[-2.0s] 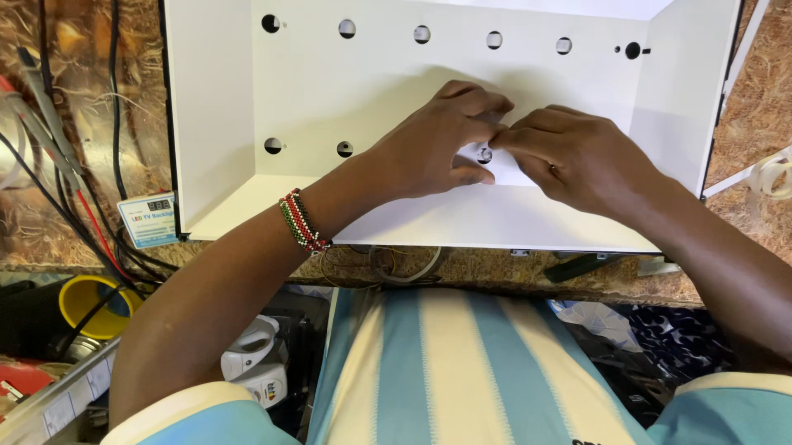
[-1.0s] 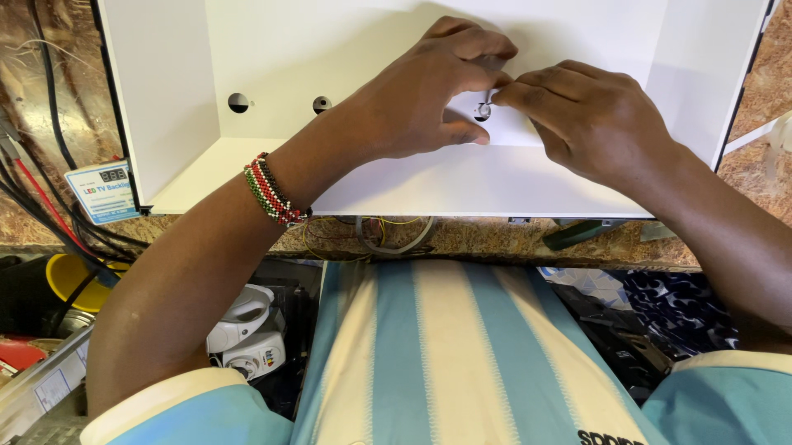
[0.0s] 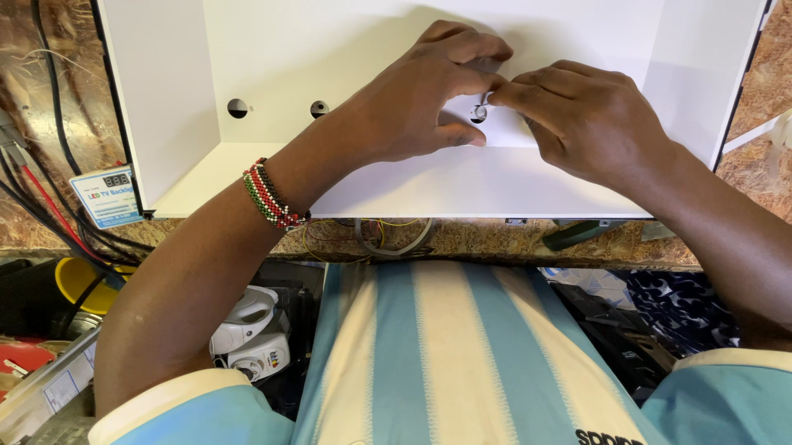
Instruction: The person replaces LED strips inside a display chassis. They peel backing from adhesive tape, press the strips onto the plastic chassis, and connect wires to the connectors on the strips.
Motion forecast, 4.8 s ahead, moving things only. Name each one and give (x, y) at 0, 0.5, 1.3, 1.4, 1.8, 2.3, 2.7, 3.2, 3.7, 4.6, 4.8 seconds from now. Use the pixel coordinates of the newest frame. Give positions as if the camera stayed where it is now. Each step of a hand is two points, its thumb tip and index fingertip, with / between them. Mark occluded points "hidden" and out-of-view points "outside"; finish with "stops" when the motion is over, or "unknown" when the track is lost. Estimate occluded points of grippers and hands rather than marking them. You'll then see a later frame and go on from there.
right hand: (522, 98)/(495, 97) (519, 101)/(493, 100) (520, 108)/(490, 96) (520, 109)/(491, 97) (528, 108)/(493, 94) (534, 118)/(497, 99) (527, 116)/(496, 104) (535, 118)/(496, 95) (525, 122)/(498, 100) (520, 135)/(504, 125) (522, 136)/(500, 127)

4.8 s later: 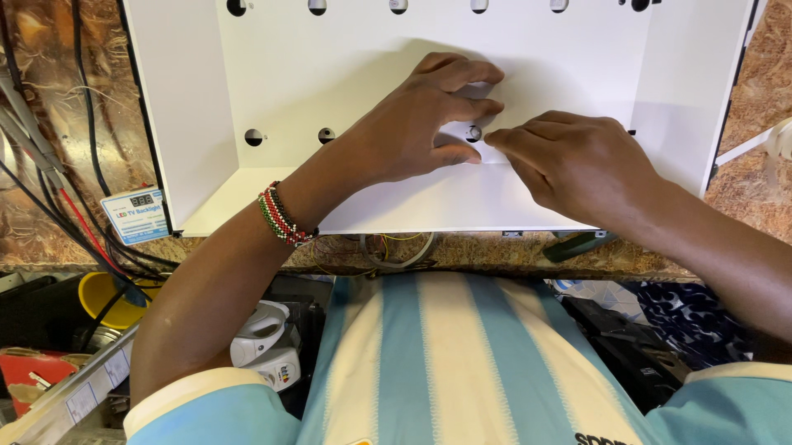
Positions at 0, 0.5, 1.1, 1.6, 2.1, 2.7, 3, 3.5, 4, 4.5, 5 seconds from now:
right hand: (511, 152)/(491, 144) (524, 153)/(490, 144) (538, 150)/(492, 143) (533, 147)/(495, 141) (520, 146)/(497, 145) (518, 126)/(488, 113) (515, 129)/(491, 114) (518, 130)/(492, 120) (527, 130)/(488, 117) (514, 133)/(486, 122) (519, 135)/(489, 117)

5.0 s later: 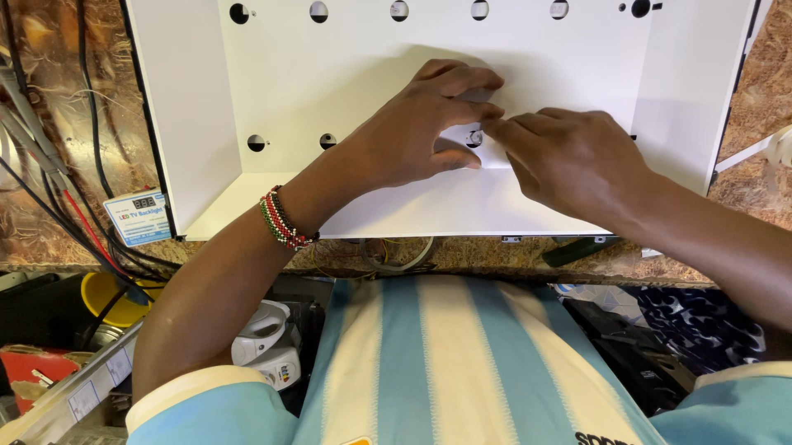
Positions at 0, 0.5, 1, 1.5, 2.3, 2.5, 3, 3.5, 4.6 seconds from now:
left hand: (480, 164)/(499, 116) (480, 168)/(498, 125) (479, 165)/(501, 120) (481, 166)/(499, 119) (479, 144)/(491, 119) (478, 141)/(479, 129) (482, 137)/(476, 133) (481, 141)/(478, 124) (483, 139)/(483, 125)
right hand: (519, 141)/(488, 122) (509, 128)/(493, 125) (516, 140)/(501, 134) (515, 138)/(508, 134) (517, 139)/(506, 141) (519, 141)/(507, 142) (517, 144)/(511, 136) stops

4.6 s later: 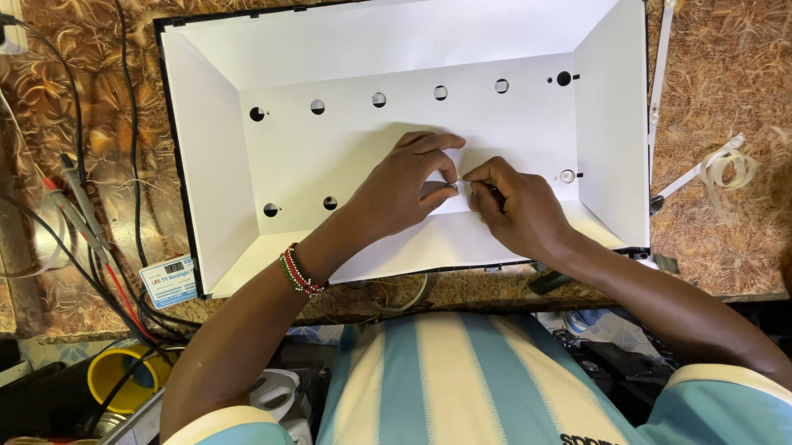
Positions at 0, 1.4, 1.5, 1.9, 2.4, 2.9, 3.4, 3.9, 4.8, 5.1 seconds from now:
small razor blade: (465, 187) (463, 190) (462, 192) (464, 194) (466, 282) (475, 272) (454, 194) (451, 190) hidden hidden
left hand: (452, 190)/(451, 178) (455, 181)/(447, 180) (456, 181)/(446, 181) (455, 182)/(442, 187) (458, 291)/(448, 282) (403, 306)/(390, 253) (371, 286)/(356, 241) (296, 301)/(274, 256) (178, 168)/(162, 205) (177, 164)/(159, 203)
right hand: (480, 188)/(472, 183) (477, 192)/(469, 190) (475, 193)/(468, 191) (480, 197)/(467, 193) (463, 298)/(458, 285) (471, 277)/(478, 259) (457, 204)/(458, 188) (455, 204)/(443, 179) (664, 132)/(647, 166) (645, 140)/(647, 148)

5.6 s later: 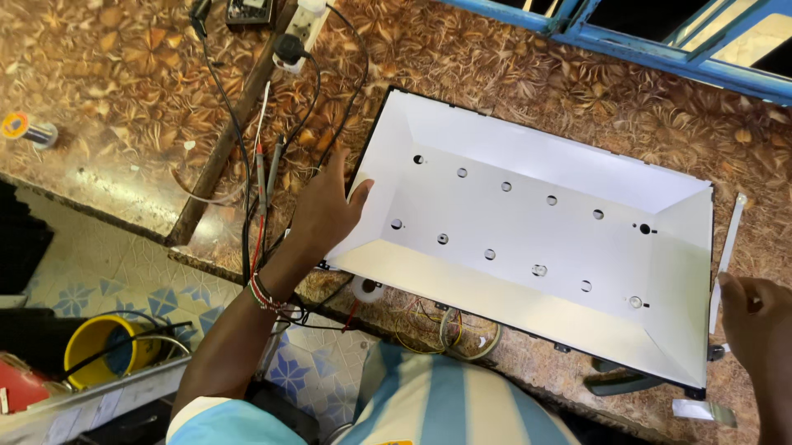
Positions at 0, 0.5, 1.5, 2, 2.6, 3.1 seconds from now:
left hand: (371, 184)/(348, 155) (443, 312)/(422, 238) (455, 315)/(451, 248) (445, 318)/(453, 250) stops
right hand: (717, 282)/(723, 327) (462, 257)/(453, 244) (458, 241)/(450, 235) stops

